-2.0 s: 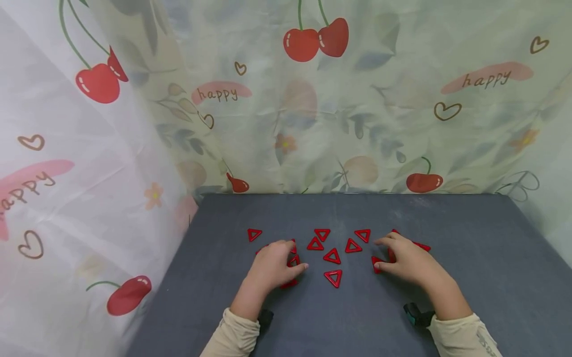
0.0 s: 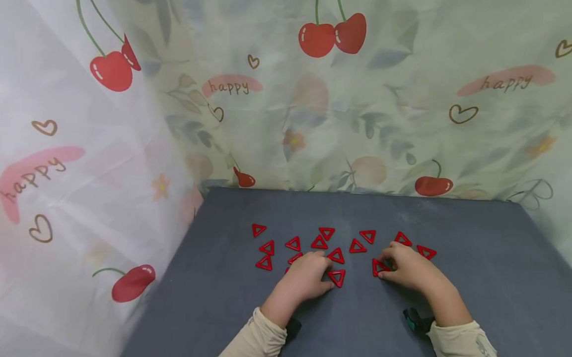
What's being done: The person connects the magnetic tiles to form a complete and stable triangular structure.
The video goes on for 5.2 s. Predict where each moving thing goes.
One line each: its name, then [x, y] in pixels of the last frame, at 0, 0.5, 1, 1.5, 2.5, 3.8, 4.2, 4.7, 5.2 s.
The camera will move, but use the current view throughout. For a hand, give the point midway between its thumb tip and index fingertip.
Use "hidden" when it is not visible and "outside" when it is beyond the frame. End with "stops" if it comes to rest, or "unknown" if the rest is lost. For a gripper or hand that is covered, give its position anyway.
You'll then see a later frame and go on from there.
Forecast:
red and yellow triangular magnetic tile: [379, 267] [375, 271] [360, 275] [351, 279] [349, 280] stops
red and yellow triangular magnetic tile: [295, 261] [295, 261] [295, 261] [295, 261] [295, 261] [299, 262] [303, 265] [315, 267] [324, 277]
left hand: [330, 276] [328, 279] [328, 279] [329, 280] [328, 280] [299, 260] [304, 263] [316, 265] [322, 271]
right hand: [374, 268] [370, 271] [359, 276] [349, 278] stops

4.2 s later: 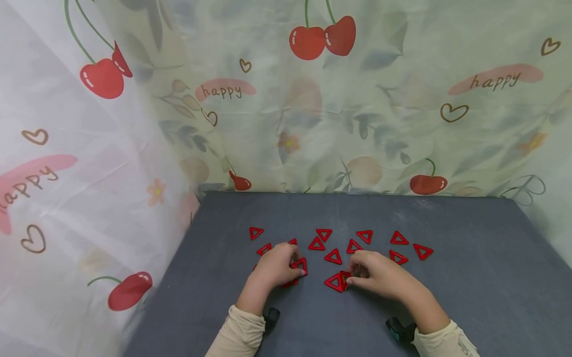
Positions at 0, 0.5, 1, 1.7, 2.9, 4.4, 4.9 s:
red and yellow triangular magnetic tile: [300, 267] [312, 269] [321, 279] [318, 270] [329, 278] [334, 278] hidden
left hand: [301, 265] [313, 266] [320, 273] [313, 266] [324, 278] [289, 275] [289, 277]
right hand: [346, 276] [346, 275] [344, 276] [345, 276] [336, 277] [335, 281] [337, 281]

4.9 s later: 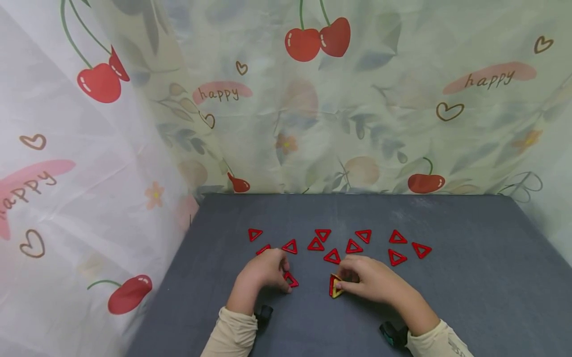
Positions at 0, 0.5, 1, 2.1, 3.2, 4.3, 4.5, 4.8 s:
red and yellow triangular magnetic tile: [291, 281] [299, 283] [321, 287] [325, 288] stops
left hand: [288, 278] [296, 278] [319, 284] [317, 280] [328, 280] stops

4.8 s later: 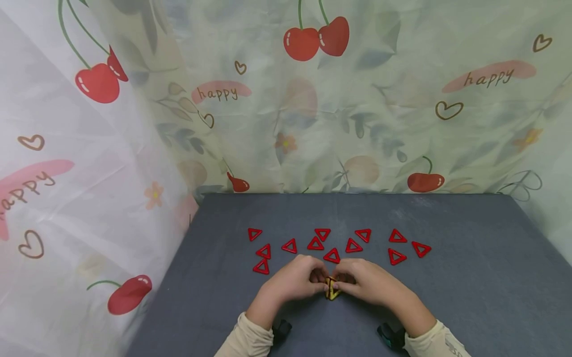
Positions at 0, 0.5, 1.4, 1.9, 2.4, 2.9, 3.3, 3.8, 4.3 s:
red and yellow triangular magnetic tile: [353, 246] [353, 246] [353, 246] [351, 246] [351, 246] [351, 246] [351, 249] [346, 252] [344, 255]
left hand: [328, 282] [329, 281] [326, 266] [329, 250] [329, 252] stops
right hand: [330, 281] [330, 281] [349, 255] [349, 242] [351, 242] [351, 246] [350, 248] [346, 251] [344, 254]

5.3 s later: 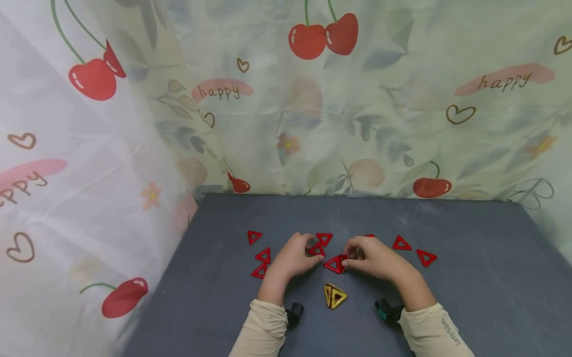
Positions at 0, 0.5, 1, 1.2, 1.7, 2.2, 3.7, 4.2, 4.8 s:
red and yellow triangular magnetic tile: [317, 251] [322, 255] [326, 258] [326, 258] [328, 258] stops
left hand: [319, 245] [322, 250] [323, 254] [324, 254] [324, 250] [330, 255] [330, 261] [312, 250] [288, 245]

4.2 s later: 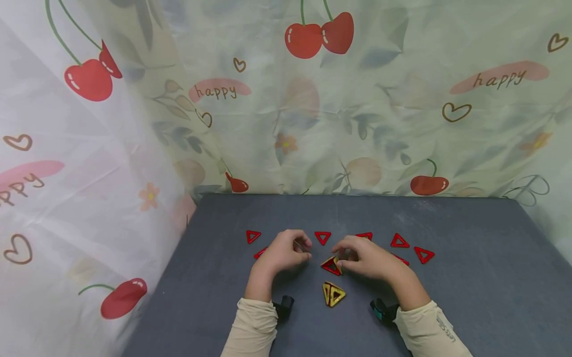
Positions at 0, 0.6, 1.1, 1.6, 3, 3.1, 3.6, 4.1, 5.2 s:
red and yellow triangular magnetic tile: [288, 251] [290, 252] [295, 254] [316, 261] [327, 264] stops
left hand: [310, 249] [286, 244] [297, 251] [317, 257] [325, 258] [328, 258] [332, 261] [334, 261] [322, 253]
right hand: [333, 257] [332, 259] [333, 261] [335, 262] [340, 265] [340, 264] [340, 265] [339, 265] [346, 259]

